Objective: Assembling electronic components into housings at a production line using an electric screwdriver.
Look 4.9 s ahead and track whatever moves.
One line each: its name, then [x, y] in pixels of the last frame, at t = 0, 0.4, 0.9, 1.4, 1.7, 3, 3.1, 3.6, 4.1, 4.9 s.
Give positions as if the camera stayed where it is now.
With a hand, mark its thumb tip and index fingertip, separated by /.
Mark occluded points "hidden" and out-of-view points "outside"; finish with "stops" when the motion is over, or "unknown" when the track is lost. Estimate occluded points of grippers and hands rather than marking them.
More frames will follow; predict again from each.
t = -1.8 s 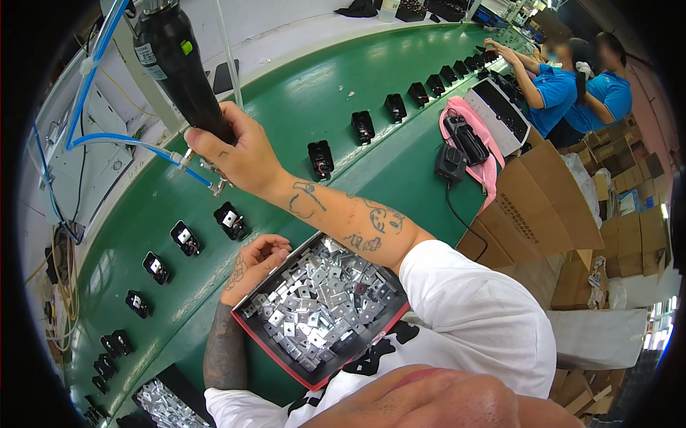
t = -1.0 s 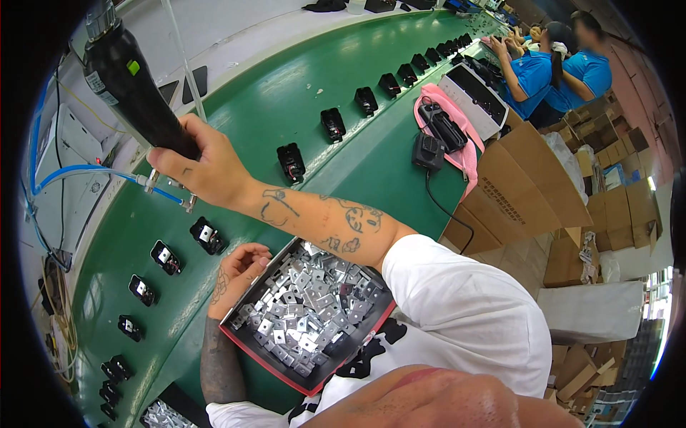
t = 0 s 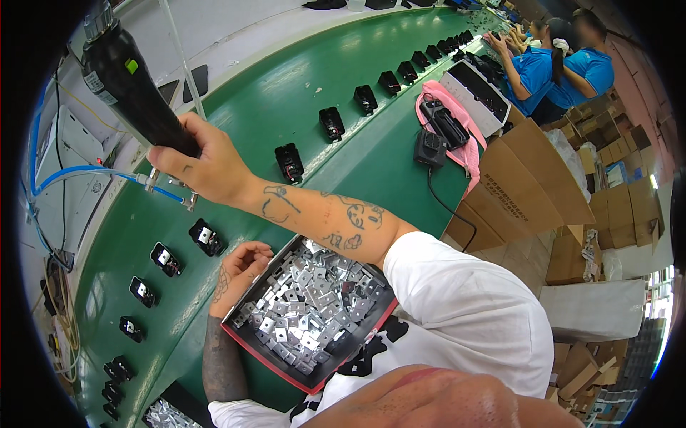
black electric screwdriver: [137, 101] [136, 102] [166, 121] [144, 96] [139, 105] [137, 105] [137, 103] [162, 111] [145, 94] [220, 133]
left hand: [266, 263]/[269, 249] [265, 264]/[267, 251] [268, 261]/[271, 251] [260, 257]/[262, 249] [240, 245]/[240, 237] unknown

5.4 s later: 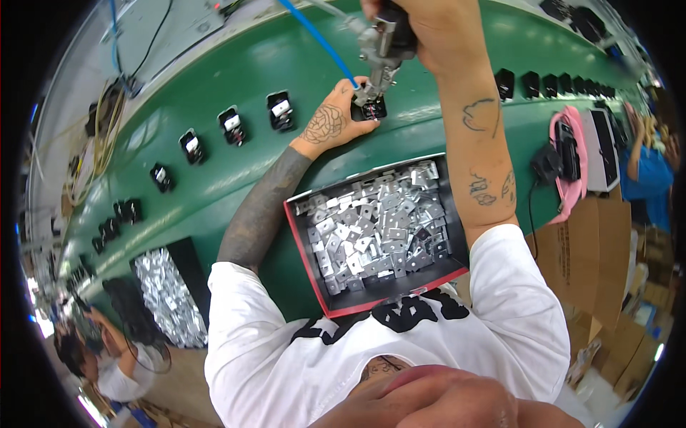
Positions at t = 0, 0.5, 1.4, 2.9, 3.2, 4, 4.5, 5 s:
black electric screwdriver: [394, 27] [379, 45] [366, 49] [363, 84] [363, 85] [363, 55] [377, 59] outside
black plastic housing: [369, 104] [346, 113] [341, 111] [324, 114] stops
small silver metal bracket: hidden hidden hidden hidden hidden [314, 115] [322, 108] [315, 99]
left hand: [369, 122]/[364, 81] [357, 135]/[341, 92] [354, 129]/[331, 87] [325, 152]/[321, 133] [383, 201]/[388, 195] [311, 113]/[302, 108] [320, 100]/[314, 90] [344, 147]/[344, 142]
right hand: outside [328, 28]/[331, 6] [328, 31]/[329, 3] outside outside outside outside [307, 24]/outside

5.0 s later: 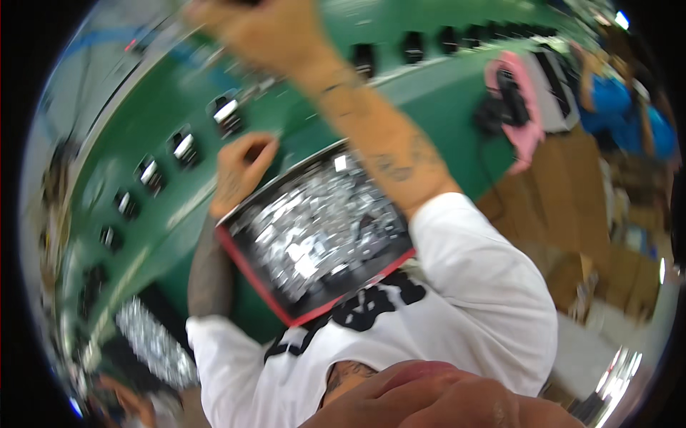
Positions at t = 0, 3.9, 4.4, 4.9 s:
black electric screwdriver: [236, 4] hidden outside outside

